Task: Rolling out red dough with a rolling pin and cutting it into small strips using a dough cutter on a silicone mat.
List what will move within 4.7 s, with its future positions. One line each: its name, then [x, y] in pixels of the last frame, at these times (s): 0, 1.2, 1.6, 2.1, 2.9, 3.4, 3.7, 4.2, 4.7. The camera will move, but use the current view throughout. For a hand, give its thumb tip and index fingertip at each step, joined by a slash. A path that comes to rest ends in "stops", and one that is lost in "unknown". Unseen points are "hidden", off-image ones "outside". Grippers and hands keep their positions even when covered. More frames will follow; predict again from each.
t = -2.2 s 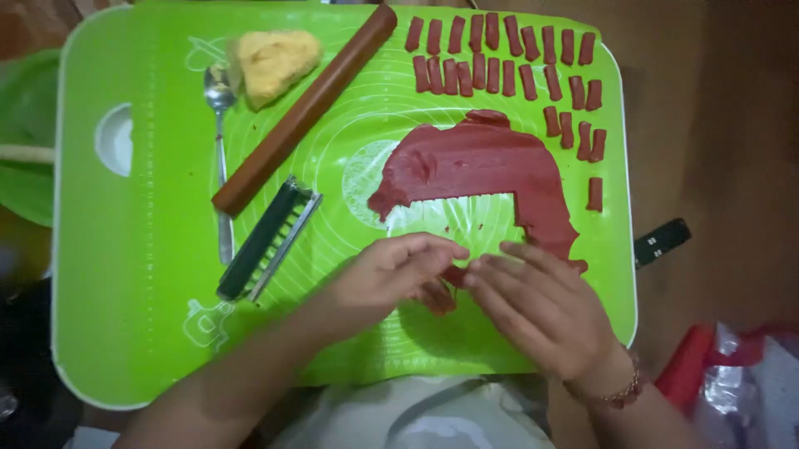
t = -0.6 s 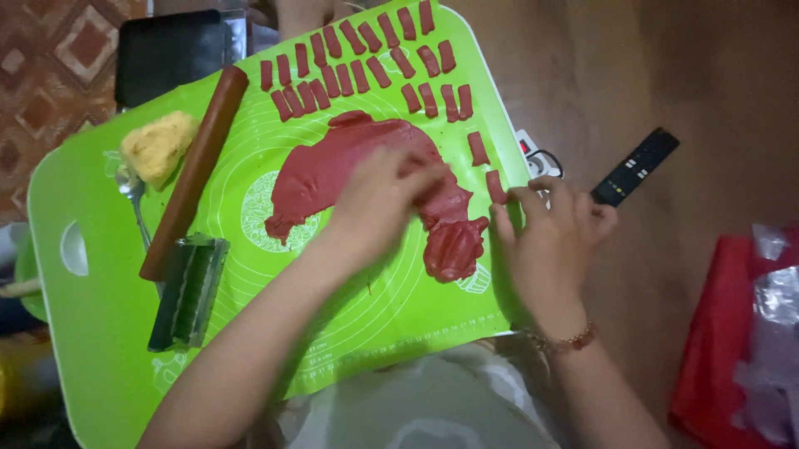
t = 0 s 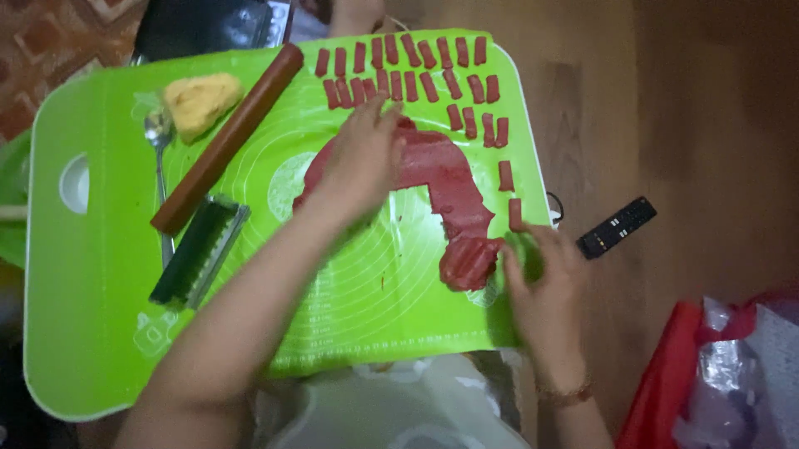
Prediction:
large piece of red dough: [422, 162] [386, 168] [388, 165] [373, 171] [351, 168] [350, 171] [337, 172] [342, 163] [315, 128]
left hand: [399, 143]/[402, 112] [502, 202]/[457, 119] [504, 211]/[468, 149] [520, 203]/[463, 128] [436, 133]/[392, 85] [454, 162]/[418, 106] [419, 126]/[408, 109] [349, 202]/[364, 161] [309, 123]/[315, 129]
right hand: [506, 248]/[517, 226] [503, 297]/[514, 261] [495, 295]/[509, 266] [482, 295]/[497, 267] [473, 294]/[492, 265] [473, 294]/[486, 265] [470, 296]/[487, 267] [468, 293]/[480, 267] [459, 295]/[482, 268]

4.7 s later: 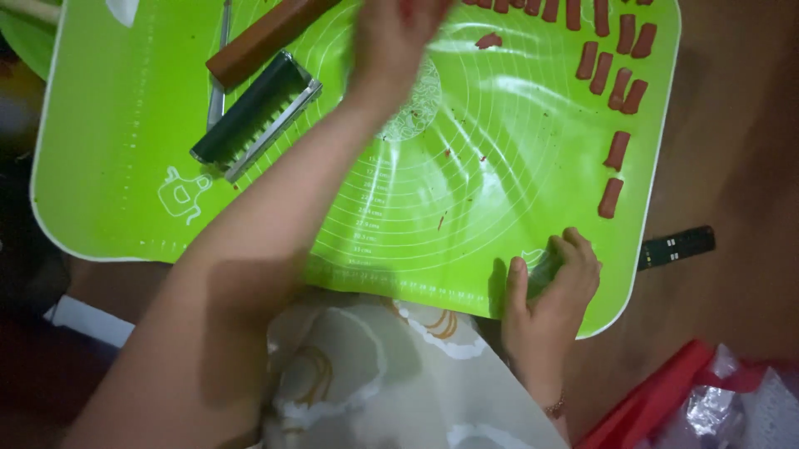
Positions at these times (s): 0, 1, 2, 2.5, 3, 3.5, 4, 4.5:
large piece of red dough: [418, 10] [439, 187] [435, 172] [435, 172] [435, 172] [461, 163] [453, 139] [407, 100]
left hand: outside/[427, 7] [455, 206]/[538, 201] [471, 49]/[501, 26] [458, 59]/[477, 62] [482, 47]/[495, 52] [471, 179]/[455, 161] [490, 220]/[536, 169] [419, 87]/[405, 26]
right hand: [522, 259]/[555, 239] [533, 252]/[557, 234] [500, 257]/[551, 237] [501, 260]/[552, 237] [503, 257]/[551, 236] [507, 258]/[554, 237] [433, 314]/[453, 250] [455, 303]/[447, 257]

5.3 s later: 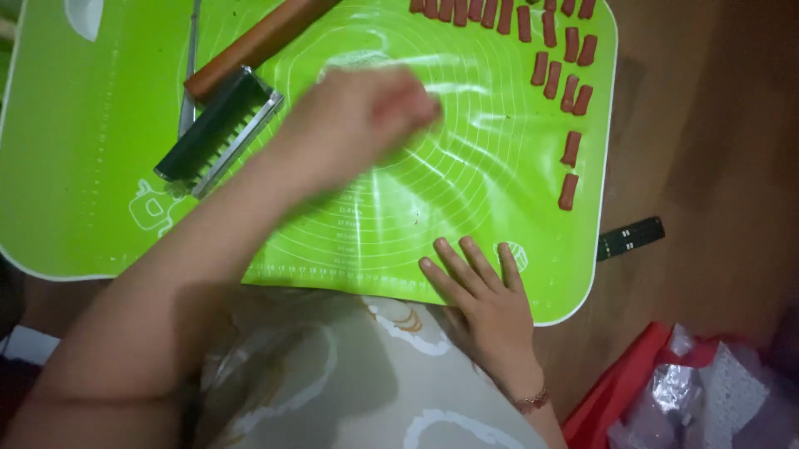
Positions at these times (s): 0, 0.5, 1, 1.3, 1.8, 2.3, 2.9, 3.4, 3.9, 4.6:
large piece of red dough: [402, 110] [414, 131] [426, 152] [413, 141] [388, 77] [398, 92] [374, 55] [426, 187] [407, 149] [406, 189]
left hand: [425, 113]/[426, 102] [529, 210]/[540, 119] [502, 202]/[523, 140] [467, 180]/[481, 163] [436, 107]/[459, 75] [435, 149]/[472, 123] [348, 7]/outside [463, 152]/[482, 114] [498, 208]/[501, 137] [443, 111]/[449, 76]
right hand: [438, 300]/[424, 259] [440, 297]/[427, 261] [429, 305]/[422, 265] [431, 300]/[419, 264] [385, 302]/[389, 263] [343, 300]/[349, 293] [456, 296]/[470, 278] [487, 299]/[505, 293] [484, 149]/[478, 146] [408, 123]/[434, 75]

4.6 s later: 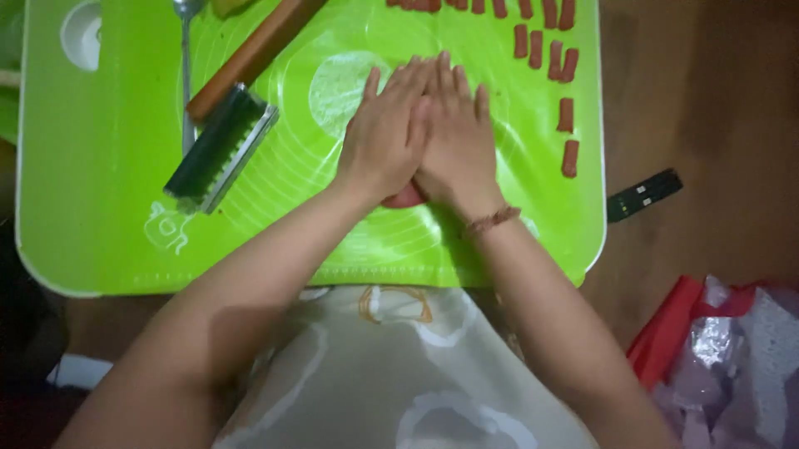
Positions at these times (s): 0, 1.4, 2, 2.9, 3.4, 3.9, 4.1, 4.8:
large piece of red dough: [409, 181] [427, 145] [410, 152] stops
wooden rolling pin: [265, 40] [265, 40] outside [402, 140] [396, 141] [405, 190] [418, 213] [421, 216]
left hand: [433, 98]/[434, 63] [468, 93]/[464, 38] [287, 32]/[288, 17] [384, 83]/[373, 25] [380, 82]/[364, 26] [422, 197]/[386, 126] [437, 269]/[421, 196] [400, 253]/[406, 206]
right hand: [401, 115]/[420, 64] [561, 82]/[523, 29] [600, 134]/[591, 115] [411, 44]/outside [418, 18]/outside [459, 153]/[474, 81] [473, 198]/[489, 128] [478, 203]/[481, 139]

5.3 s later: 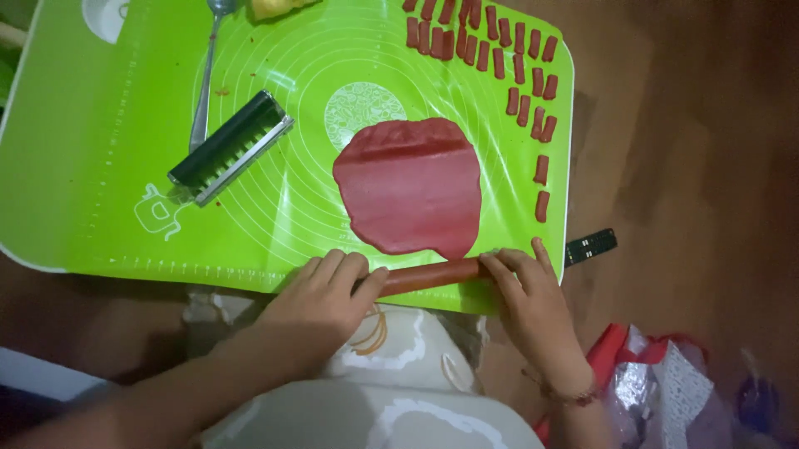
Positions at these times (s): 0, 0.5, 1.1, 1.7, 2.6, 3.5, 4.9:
wooden rolling pin: [409, 278] [381, 171] [364, 125] [376, 111] [383, 169] [373, 116] [373, 107]
metal dough cutter with dark handle: [231, 148] [231, 148] [231, 148] [231, 148] [231, 148] [231, 148] [435, 211]
left hand: [349, 294]/[380, 270] [333, 184]/[350, 152] [327, 80]/[323, 32] [335, 55]/[326, 32] [351, 181]/[353, 162] [323, 45]/outside [440, 227]/[442, 217]
right hand: [496, 278]/[488, 251] [425, 159]/[438, 109] [412, 52]/[432, 6] [443, 13]/[432, 12] [411, 154]/[428, 102] [466, 10]/outside [478, 240]/[455, 216]

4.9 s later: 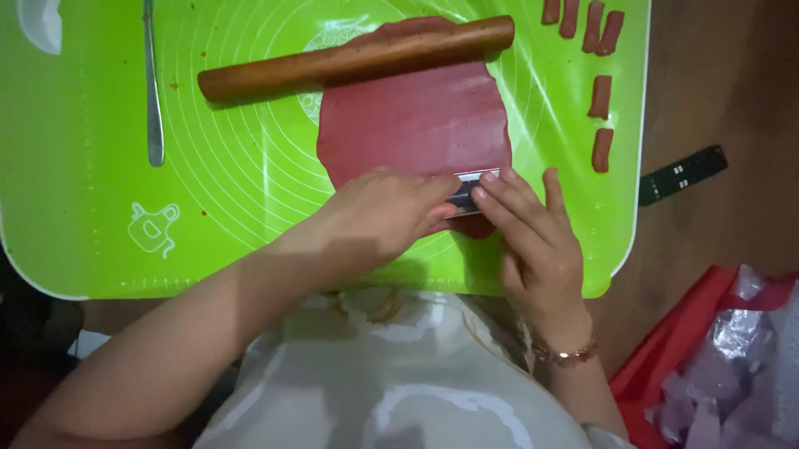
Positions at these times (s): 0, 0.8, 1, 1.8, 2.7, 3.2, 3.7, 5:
metal dough cutter with dark handle: [443, 193] [442, 173] [439, 154] [443, 153] [438, 102] [440, 103] [442, 106] [219, 14]
left hand: [452, 212]/[460, 193] [448, 175]/[444, 171] [446, 149]/[433, 153] [450, 159]/[448, 156] [440, 91]/[456, 87] [447, 100]/[449, 95] [454, 111]/[457, 106] [284, 66]/[270, 24]
right hand: [508, 218]/[471, 195] [439, 275]/[551, 173] [442, 274]/[547, 173] [440, 270]/[538, 170] [448, 267]/[533, 171] [449, 264]/[531, 171] [448, 262]/[532, 168] [454, 264]/[518, 178]

